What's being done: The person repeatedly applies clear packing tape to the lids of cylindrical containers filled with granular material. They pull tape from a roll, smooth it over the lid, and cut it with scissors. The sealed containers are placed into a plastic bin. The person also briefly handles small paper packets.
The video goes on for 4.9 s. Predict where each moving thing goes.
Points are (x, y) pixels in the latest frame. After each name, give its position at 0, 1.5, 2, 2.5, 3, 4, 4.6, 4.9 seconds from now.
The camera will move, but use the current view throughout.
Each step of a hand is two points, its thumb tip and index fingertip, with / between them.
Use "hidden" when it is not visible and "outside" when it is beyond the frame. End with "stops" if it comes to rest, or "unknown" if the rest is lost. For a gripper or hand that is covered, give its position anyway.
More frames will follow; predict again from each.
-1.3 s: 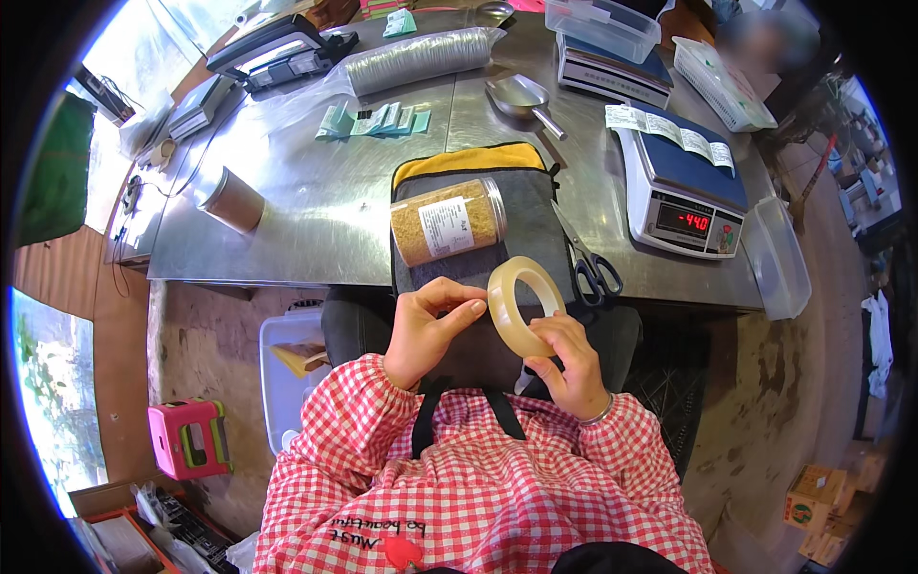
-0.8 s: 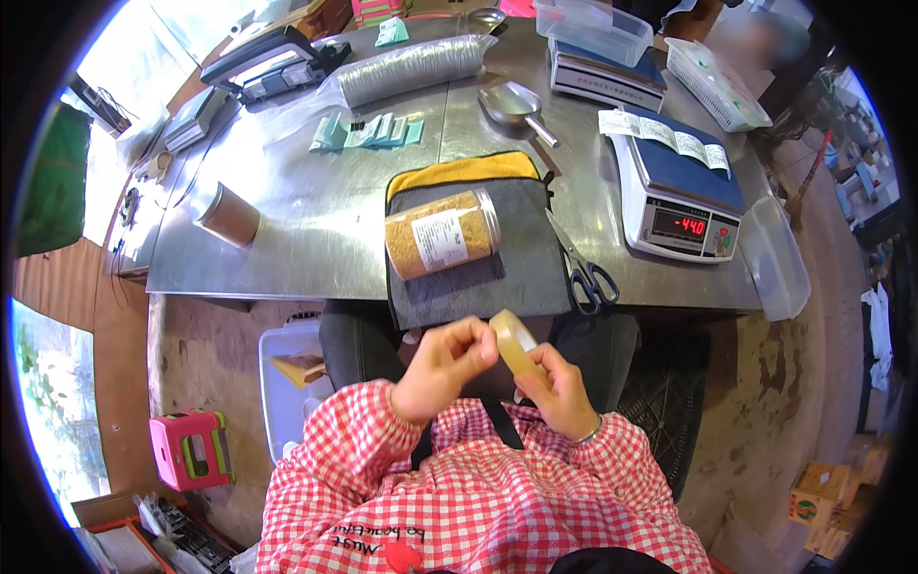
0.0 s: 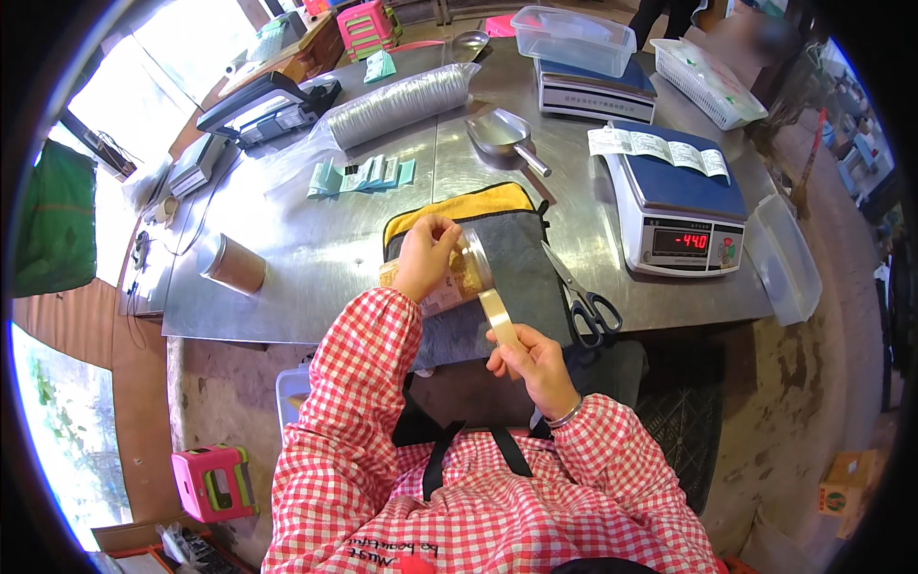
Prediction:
roll of clear tape: (501, 324) (503, 337) (500, 317) (500, 303) (486, 269) (496, 337) (486, 308) (480, 308)
clear jar of yellow granules: (436, 276) (440, 282) (435, 274) (432, 254) (425, 232) (436, 298) (428, 273) (426, 265)
left hand: (455, 228)/(451, 232) (473, 308)/(474, 236) (468, 281)/(469, 229) (466, 267)/(455, 217) (455, 241)/(440, 197) (451, 315)/(445, 264) (455, 297)/(435, 240) (453, 291)/(432, 226)
right hand: (502, 345)/(488, 336) (503, 366)/(495, 358) (502, 346)/(494, 341) (498, 316)/(493, 322) (482, 279)/(479, 281) (497, 349)/(490, 349) (487, 316)/(480, 312) (481, 315)/(475, 313)

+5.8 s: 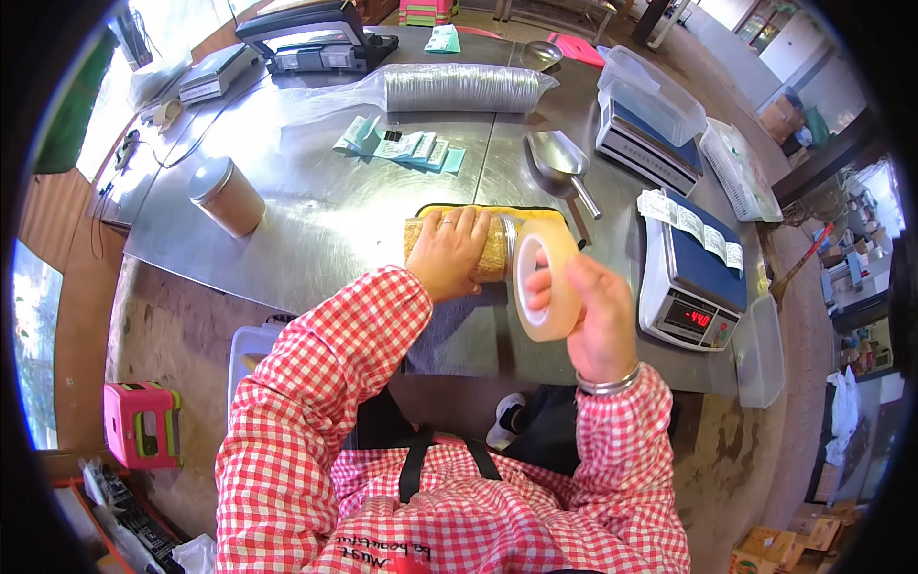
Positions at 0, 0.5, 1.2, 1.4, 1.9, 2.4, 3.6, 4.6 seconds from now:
roll of clear tape: (546, 278) (519, 336) (523, 305) (528, 283) (548, 366) (535, 380) (521, 346) (530, 382)
clear jar of yellow granules: (460, 248) (458, 240) (456, 224) (454, 217) (470, 298) (471, 293) (470, 262) (463, 314)
left hand: (481, 280)/(484, 213) (474, 268)/(470, 213) (466, 256)/(484, 193) (461, 239)/(482, 183) (490, 322)/(498, 258) (480, 318)/(498, 253) (483, 291)/(494, 227) (484, 339)/(501, 274)
right hand: (571, 267)/(536, 269) (529, 326)/(510, 327) (531, 302)/(515, 295) (543, 277)/(522, 274) (566, 364)/(539, 351) (541, 384)/(526, 368) (525, 339)/(511, 338) (529, 402)/(521, 384)

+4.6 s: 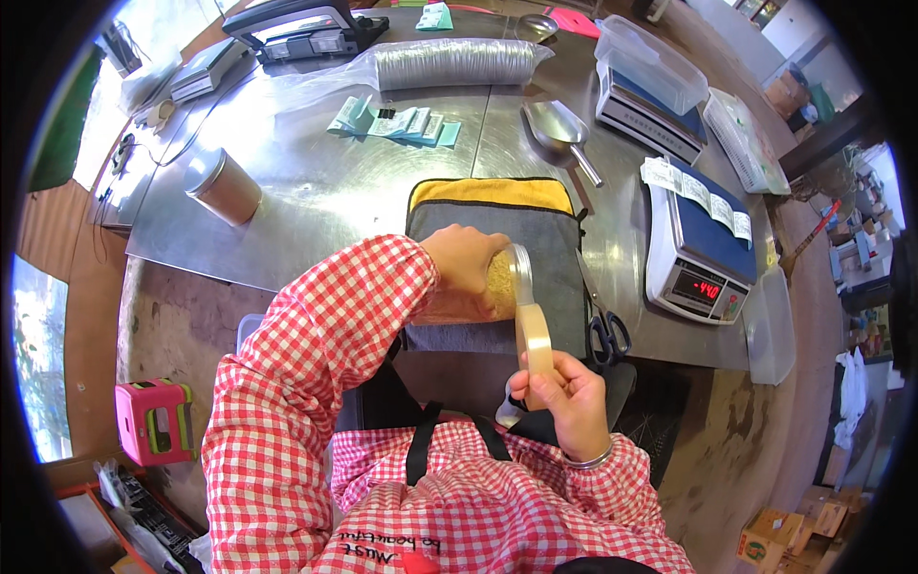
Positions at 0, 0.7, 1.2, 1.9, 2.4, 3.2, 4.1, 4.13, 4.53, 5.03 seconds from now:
roll of clear tape: (534, 353) (547, 346) (518, 369) (515, 353) (479, 362) (484, 383) (495, 395) (494, 394) (488, 398) (486, 413)
clear jar of yellow granules: (465, 286) (461, 278) (465, 278) (467, 266) (463, 289) stops
dark-handled scissors: (600, 314) (600, 314) (600, 314) (600, 314) (600, 314) (600, 307) (561, 343) (561, 341) (552, 345) (594, 289)
left hand: (487, 311)/(503, 244) (482, 302)/(502, 243) (482, 297)/(509, 236) (489, 298)/(515, 292) (462, 349)/(487, 331) (482, 365)/(493, 336) (505, 387)/(499, 341) (505, 386)/(498, 341) (501, 389)/(507, 348) (487, 411)/(507, 367)
right hand: (533, 374)/(524, 356) (555, 354)/(533, 346) (516, 371)/(506, 371) (514, 360)/(502, 356) (462, 390)/(469, 372) (604, 337)/(615, 299) (574, 367)/(557, 346) (571, 365)/(554, 345) (563, 368)/(556, 354) (595, 325)/(602, 290)

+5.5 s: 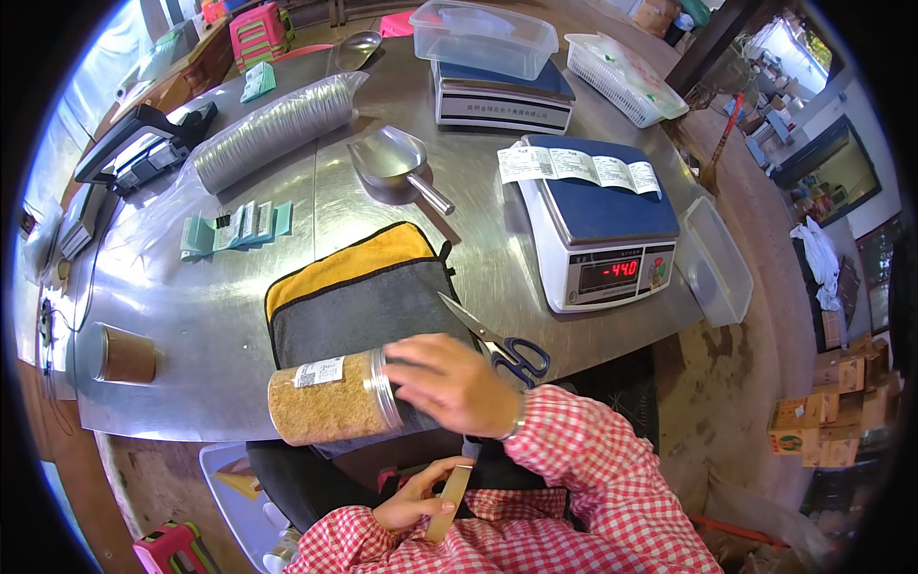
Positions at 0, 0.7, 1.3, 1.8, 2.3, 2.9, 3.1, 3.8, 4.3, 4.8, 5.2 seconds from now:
roll of clear tape: (449, 501) (444, 504) (443, 492) (440, 491) (438, 493) (467, 510) (468, 515) (450, 469) (436, 484) (444, 469) (451, 461)
clear jar of yellow granules: (334, 397) (333, 398) (332, 397) (336, 399) (341, 396) (349, 407) (349, 407) (349, 407) (327, 388) (258, 387) (198, 496)
left hand: (453, 508)/(469, 463) (450, 507)/(463, 461) (448, 496)/(462, 457) (444, 492)/(459, 454) (443, 503)/(446, 446) (478, 549)/(470, 478) (481, 544)/(474, 479) (479, 510)/(413, 406) (392, 408)/(399, 358) (267, 434)/(268, 350) (202, 519)/(159, 500)
right hand: (407, 393)/(390, 366) (388, 433)/(338, 375) (380, 426)/(348, 374) (387, 437)/(345, 378) (391, 431)/(386, 384) unknown

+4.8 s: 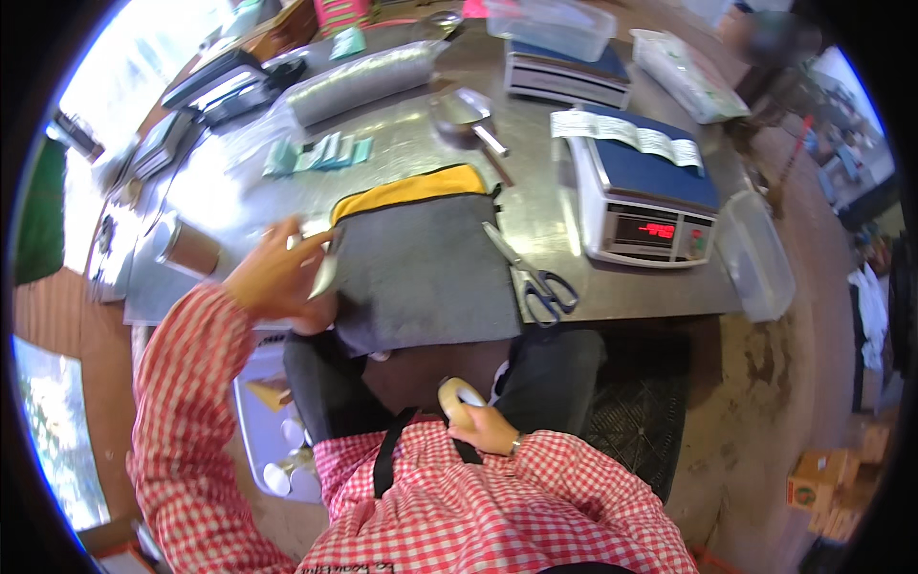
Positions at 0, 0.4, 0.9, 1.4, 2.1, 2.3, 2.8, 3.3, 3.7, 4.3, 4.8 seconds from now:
roll of clear tape: (462, 403) (471, 400) (476, 399) (471, 406) (463, 402) (456, 401) (445, 395) (468, 404) (473, 401) (456, 406) (468, 377)
clear jar of yellow granules: (308, 276) (223, 386) (285, 441) hidden hidden hidden hidden hidden hidden hidden hidden
clear jar of yellow granules: (186, 245) (186, 245) (186, 245) (186, 245) (188, 253) (206, 254) (376, 279) (388, 282) stops
left hand: (304, 315)/(325, 241) (218, 404)/(183, 380) (292, 448)/(261, 434) (274, 395)/(244, 387) (190, 242)/(151, 249) (211, 253)/(163, 231) (407, 301)/(414, 215) (401, 341)/(384, 306) (417, 382)/(427, 371) (428, 394)/(428, 390) (444, 410)/(440, 406)
right hand: (447, 431)/(453, 417) (466, 422)/(472, 418) (475, 421)/(483, 416) (465, 428)/(478, 417) (450, 423)/(469, 415) (445, 422)/(460, 410) (437, 408)/(446, 401) (468, 424)/(479, 428) (469, 442)/(484, 425) (459, 442)/(463, 421) (468, 404)/(466, 393)

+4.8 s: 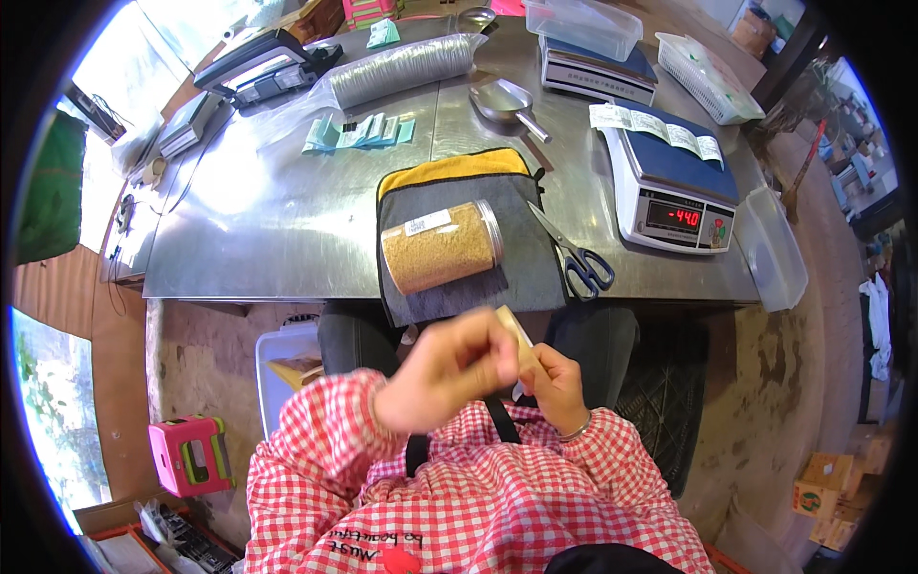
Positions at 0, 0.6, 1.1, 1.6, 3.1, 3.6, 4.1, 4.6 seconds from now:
roll of clear tape: (516, 342) (504, 281) (506, 286) (509, 307) (493, 255) (483, 217) (480, 217) (497, 288)
clear jar of yellow granules: (442, 247) (442, 247) (442, 247) (440, 256) (428, 222) (424, 200) (418, 193) (428, 259)
left hand: (512, 355)/(507, 353) (469, 193)/(458, 200) (468, 197)/(456, 203) (474, 266)/(482, 230) (454, 219)/(452, 175) (456, 233)/(443, 164) (450, 206)/(429, 163) (454, 267)/(434, 233)
right hand: (517, 367)/(512, 358) (508, 306)/(489, 297) (506, 308)/(490, 300) (511, 331)/(497, 324) (494, 271)/(487, 280) (485, 228)/(475, 235) (483, 227)/(475, 238) (503, 298)/(496, 309)

